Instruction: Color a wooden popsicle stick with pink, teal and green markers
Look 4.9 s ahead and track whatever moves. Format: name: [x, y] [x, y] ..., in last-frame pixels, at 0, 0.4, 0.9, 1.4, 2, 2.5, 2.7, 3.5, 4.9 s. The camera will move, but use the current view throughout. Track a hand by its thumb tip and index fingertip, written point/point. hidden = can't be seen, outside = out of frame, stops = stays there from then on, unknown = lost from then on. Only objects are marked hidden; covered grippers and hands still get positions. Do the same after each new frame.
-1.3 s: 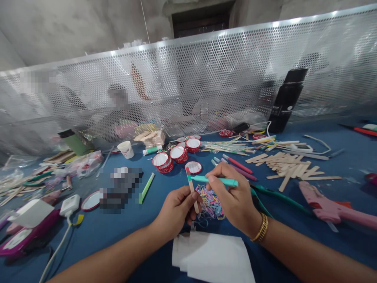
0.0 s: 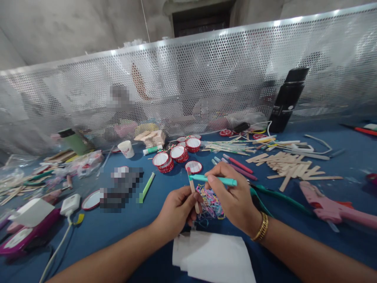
teal marker: [214, 180] [214, 180] [213, 182] [214, 182] [216, 180] [218, 179] [218, 179] [225, 158] [230, 156]
right hand: [211, 175]/[209, 184] [211, 175]/[209, 185] [211, 176]/[209, 186] [212, 176]/[210, 187] [213, 175]/[212, 186] [214, 174]/[212, 185] [214, 174]/[213, 185] [217, 166]/[209, 162] [234, 163]/[234, 163]

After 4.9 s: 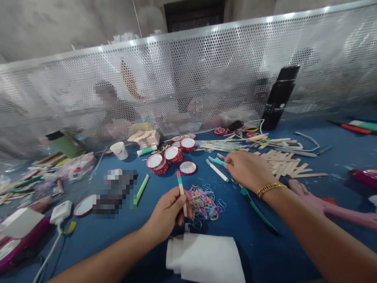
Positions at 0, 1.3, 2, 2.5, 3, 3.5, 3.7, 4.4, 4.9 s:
teal marker: [220, 163] [220, 172] stops
white marker with green end: [217, 171] [217, 171] [217, 171] [216, 169] [215, 177] [214, 190] [213, 200] [206, 206] [205, 206]
left hand: [190, 192]/[191, 200] [191, 193]/[192, 202] [192, 194]/[193, 204] [191, 193]/[193, 203] [193, 194]/[194, 205] [193, 193]/[193, 205] [193, 192]/[193, 206] [195, 195]/[192, 210] [195, 195]/[193, 210]
right hand: [227, 164]/[227, 164] [218, 157]/[216, 157] [214, 158]/[214, 159] [217, 169]/[221, 168] [210, 169]/[202, 169] [213, 177]/[201, 181] [204, 193]/[202, 190] [200, 200]/[200, 206] [199, 200]/[199, 207]

